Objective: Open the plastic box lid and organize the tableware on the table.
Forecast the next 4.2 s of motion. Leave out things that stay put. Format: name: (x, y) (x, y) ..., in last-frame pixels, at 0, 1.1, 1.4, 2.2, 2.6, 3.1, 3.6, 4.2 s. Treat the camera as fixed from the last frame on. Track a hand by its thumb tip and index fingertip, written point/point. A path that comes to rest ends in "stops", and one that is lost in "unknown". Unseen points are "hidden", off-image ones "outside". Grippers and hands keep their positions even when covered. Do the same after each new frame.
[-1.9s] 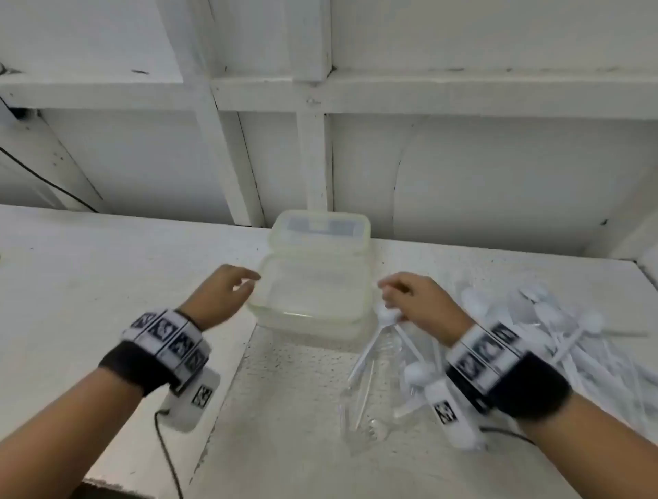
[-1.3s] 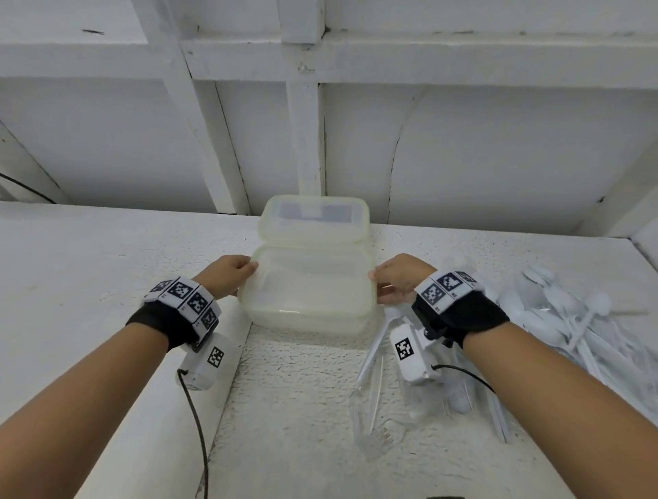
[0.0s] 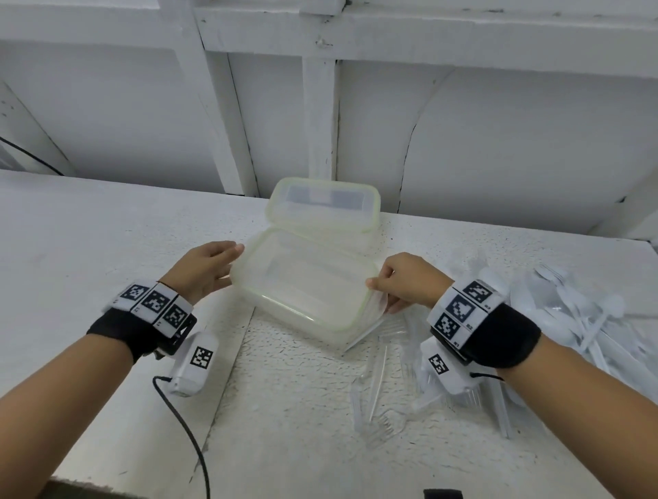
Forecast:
large clear plastic box: (306, 294) (295, 303) (295, 305) (295, 302) (269, 280) (295, 293) (297, 296) (307, 301)
large green-rimmed lid: (304, 280) (294, 290) (294, 292) (347, 236) (324, 303) (308, 313) stops
left hand: (243, 247)/(240, 247) (262, 282)/(259, 288) (265, 281)/(245, 304) (232, 265)/(232, 271) (196, 252)/(202, 259) (238, 254)/(232, 267) (237, 263)/(238, 295) (242, 204)/(245, 212)
right hand: (366, 279)/(379, 288) (324, 278)/(317, 282) (324, 270)/(336, 252) (379, 208)/(363, 192) (345, 251)/(336, 243) (351, 266)/(349, 274) (358, 264)/(356, 276) (389, 205)/(390, 209)

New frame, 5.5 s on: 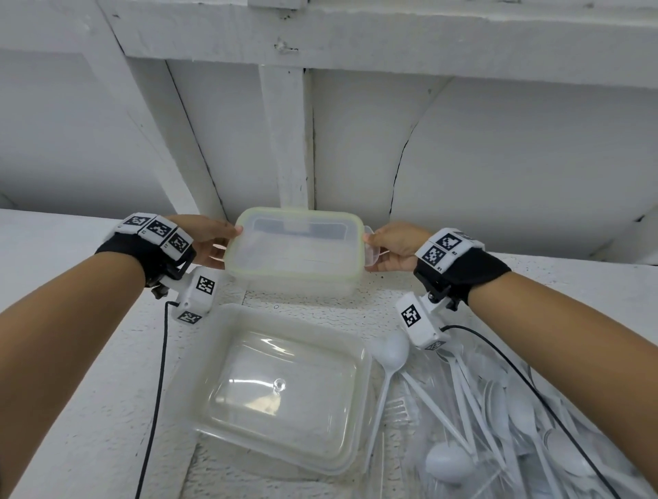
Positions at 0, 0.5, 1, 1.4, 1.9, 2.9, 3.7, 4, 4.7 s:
small clear plastic box: (297, 260) (295, 258) (281, 265) (281, 265) (278, 265) (277, 265) (276, 268) (270, 272) (273, 250)
small green-rimmed lid: (297, 244) (295, 243) (281, 250) (280, 250) (278, 250) (276, 248) (274, 256) (261, 238) (369, 232)
left hand: (242, 233)/(243, 239) (240, 229)/(234, 237) (235, 263)/(242, 286) (232, 264)/(239, 282) (231, 260)/(241, 281) (232, 259)/(228, 278) (242, 275)/(231, 296) (217, 230)/(222, 256) (204, 237)/(207, 241)
right hand: (362, 240)/(366, 246) (361, 240)/(364, 247) (344, 261)/(343, 267) (344, 259)/(341, 268) (342, 262)/(338, 276) (333, 245)/(344, 249) (303, 222)/(313, 233) (276, 258)/(272, 226) (394, 209)/(384, 187)

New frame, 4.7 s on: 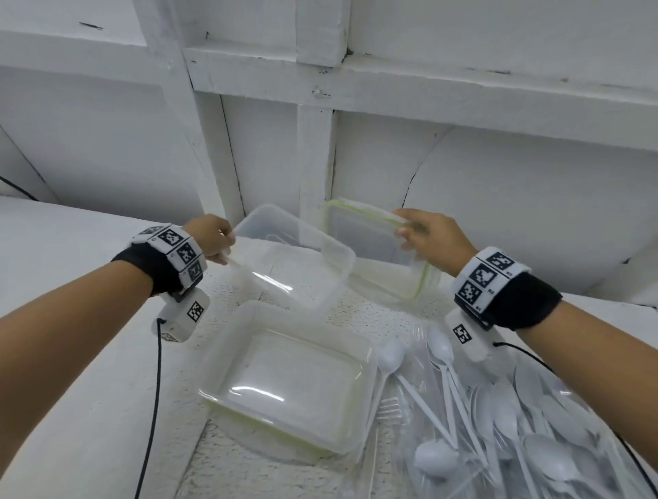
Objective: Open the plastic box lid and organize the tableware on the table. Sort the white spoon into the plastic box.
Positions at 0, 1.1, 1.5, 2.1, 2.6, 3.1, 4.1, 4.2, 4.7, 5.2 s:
large clear plastic box: (289, 377) (289, 377) (289, 377) (289, 377) (283, 376) (276, 372) (297, 380) stops
small clear plastic box: (290, 257) (323, 276) (313, 265) stops
small green-rimmed lid: (376, 248) (321, 287) (311, 278) stops
left hand: (232, 240)/(234, 244) (281, 239)/(271, 263) (257, 247)/(253, 259) (241, 242)/(238, 258) (241, 318)/(233, 336) (223, 325)/(216, 351) (238, 289)/(233, 290) (286, 317)/(284, 324) (426, 391)/(405, 407) (414, 393)/(410, 411)
right hand: (399, 229)/(392, 211) (377, 257)/(385, 269) (368, 262)/(362, 263) (373, 262)/(373, 263) (371, 372)/(372, 347) (362, 370)/(359, 370) (427, 356)/(409, 355) (448, 373)/(428, 367) (472, 401)/(463, 412) (488, 376)/(476, 384)

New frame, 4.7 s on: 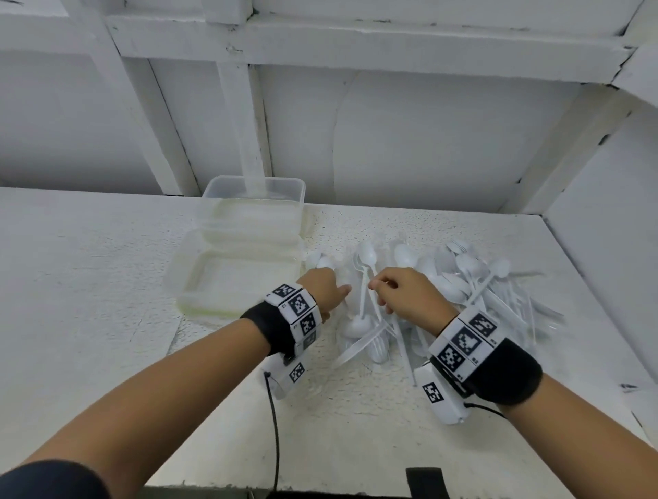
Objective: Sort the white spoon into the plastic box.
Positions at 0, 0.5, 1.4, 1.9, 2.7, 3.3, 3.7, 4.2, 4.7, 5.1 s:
bunch of white plastic spoons: hidden (335, 272) (363, 245) (381, 266) (369, 249) (386, 256) (383, 257) (348, 226) (336, 223) (322, 235)
white plastic spoon: (368, 257) (368, 257) (402, 257) (455, 216) (445, 260) (452, 270) (445, 316) (453, 274) (404, 225) (388, 229)
left hand: (348, 284)/(331, 297) (340, 288)/(334, 298) (353, 267)/(360, 264) (379, 291)/(369, 290) (367, 250)/(375, 259) (409, 264)/(394, 266) (393, 270)/(388, 268) (363, 235)/(358, 233) (364, 227)/(355, 232) (347, 218)/(347, 240)
right hand: (373, 278)/(368, 287) (386, 261)/(382, 271) (405, 238)/(404, 255) (443, 214)/(449, 202) (443, 257)/(430, 259) (434, 291)/(439, 264) (429, 329)/(444, 326) (427, 285)/(438, 284) (372, 240)/(382, 237) (356, 243)/(365, 242)

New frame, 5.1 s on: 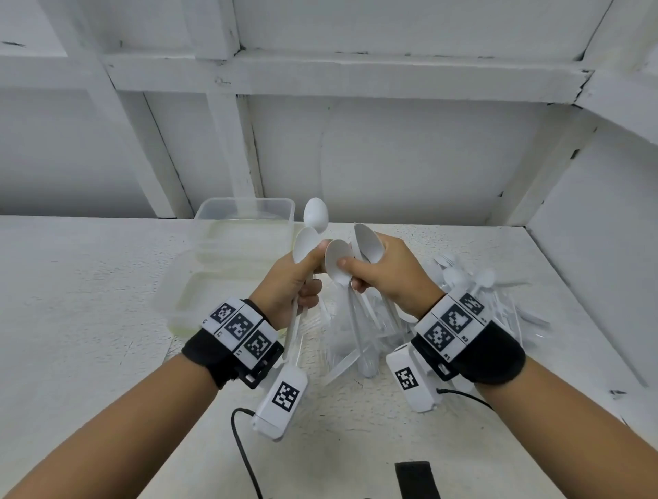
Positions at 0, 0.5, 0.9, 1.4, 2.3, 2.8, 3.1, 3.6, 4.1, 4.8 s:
bunch of white plastic spoons: (306, 252) (321, 258) (325, 261) (342, 258) (333, 264) (337, 260) (337, 260) (333, 265) (335, 264) (340, 274)
white plastic spoon: (369, 244) (351, 240) (355, 242) (387, 222) (377, 232) (353, 239) (353, 243) (352, 251) (358, 228) (346, 242)
left hand: (330, 235)/(332, 256) (305, 239)/(333, 281) (316, 246)/(332, 278) (336, 266)/(341, 271) (336, 267)/(347, 273) (344, 262)/(347, 264) (339, 265)/(352, 267) (331, 265)/(349, 268) (339, 267)/(351, 271) (342, 271)/(360, 275)
right hand: (340, 258)/(348, 257) (324, 252)/(330, 250) (328, 253)/(332, 250) (360, 233)/(366, 239) (351, 227)/(369, 225) (352, 234)/(337, 244) (345, 234)/(331, 239) (344, 246)/(326, 244) (348, 235)/(351, 235) (333, 245)/(337, 244)

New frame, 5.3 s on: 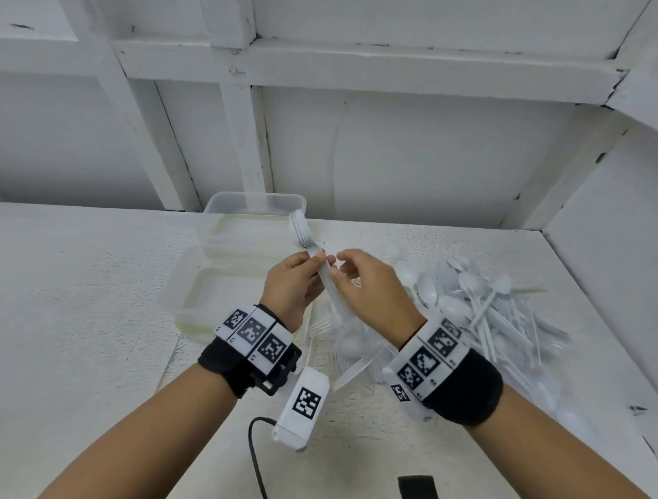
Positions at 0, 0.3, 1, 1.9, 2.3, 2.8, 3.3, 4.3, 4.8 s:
bunch of white plastic spoons: (317, 257) (296, 247) (221, 305) (216, 307) stops
white plastic spoon: hidden hidden hidden hidden (363, 272) (363, 272) (363, 272) (358, 306) (349, 227)
pair of white plastic spoons: hidden hidden hidden hidden hidden (421, 311) (412, 307) (398, 297) (396, 293)
left hand: (324, 252)/(329, 257) (306, 245)/(311, 249) (186, 262)/(185, 268) (184, 242)/(179, 239) (336, 259)/(341, 257) (367, 302)/(353, 310) (360, 306)/(348, 320) (335, 310)/(325, 321) (352, 261)/(352, 262)
right hand: (331, 264)/(333, 251) (312, 263)/(309, 243) (245, 303)/(245, 298) (246, 285)/(240, 277) (396, 287)/(387, 278) (434, 319)/(425, 310) (409, 309)/(406, 293) (406, 277)/(399, 286) (398, 307)/(408, 282)

